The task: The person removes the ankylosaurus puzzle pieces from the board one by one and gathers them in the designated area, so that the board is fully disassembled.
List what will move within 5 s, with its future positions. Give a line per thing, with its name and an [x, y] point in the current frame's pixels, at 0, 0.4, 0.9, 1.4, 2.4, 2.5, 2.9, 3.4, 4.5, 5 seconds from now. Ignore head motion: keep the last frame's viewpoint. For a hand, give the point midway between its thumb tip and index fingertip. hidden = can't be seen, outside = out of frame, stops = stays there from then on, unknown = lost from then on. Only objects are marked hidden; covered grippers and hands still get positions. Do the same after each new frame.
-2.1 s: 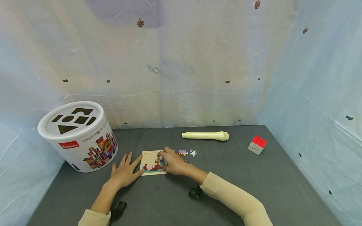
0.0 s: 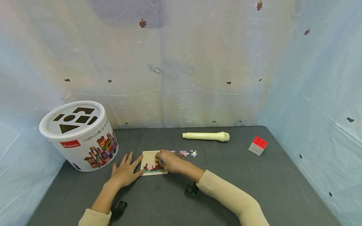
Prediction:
purple and brown puzzle piece with dinosaur tail: [161, 161] [160, 161] [160, 160] [161, 157] [191, 154] [191, 155] [193, 160] [194, 162] stops
right hand: [156, 164] [156, 162] [155, 161] [157, 158] [186, 154] [187, 154] [189, 159] [190, 163] stops

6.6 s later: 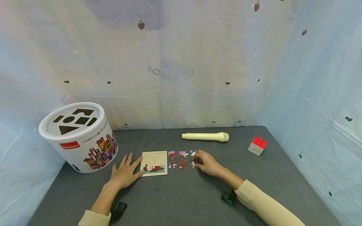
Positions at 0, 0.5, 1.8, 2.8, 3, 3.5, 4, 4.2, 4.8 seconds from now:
right hand: [190, 165] [190, 165] [190, 164] [143, 169] stops

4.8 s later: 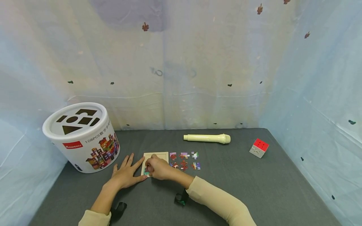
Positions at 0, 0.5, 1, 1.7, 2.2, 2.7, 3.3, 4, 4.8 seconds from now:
green and brown corner puzzle piece: [148, 171] [147, 172] [147, 171] [148, 171] [148, 170] [149, 170] [152, 167] [172, 173] [174, 177]
right hand: [144, 171] [145, 171] [145, 171] [144, 170] [145, 169] [145, 169] [149, 165] [168, 170] [171, 175]

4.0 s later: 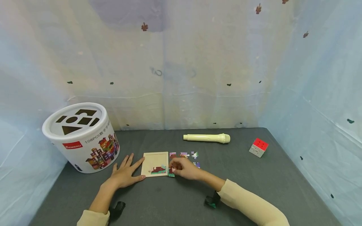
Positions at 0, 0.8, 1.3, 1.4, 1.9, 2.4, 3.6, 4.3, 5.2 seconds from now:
green and brown corner puzzle piece: [172, 173] [174, 176] [174, 178] stops
right hand: [168, 170] [171, 175] [170, 176] [170, 176] [170, 177] [170, 177] [170, 178] [170, 182] [169, 182]

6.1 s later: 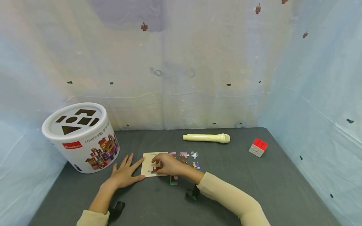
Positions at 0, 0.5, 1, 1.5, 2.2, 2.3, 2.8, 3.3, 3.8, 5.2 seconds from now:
brown and green edge puzzle piece with dinosaur legs: [154, 171] [154, 170] [154, 170] [154, 170] [154, 170] [154, 170] [154, 169] [154, 169] [157, 167] [182, 177]
right hand: [151, 169] [150, 170] [150, 171] [150, 173] [150, 172] [150, 171] [151, 169] [151, 169] [153, 165] [179, 176]

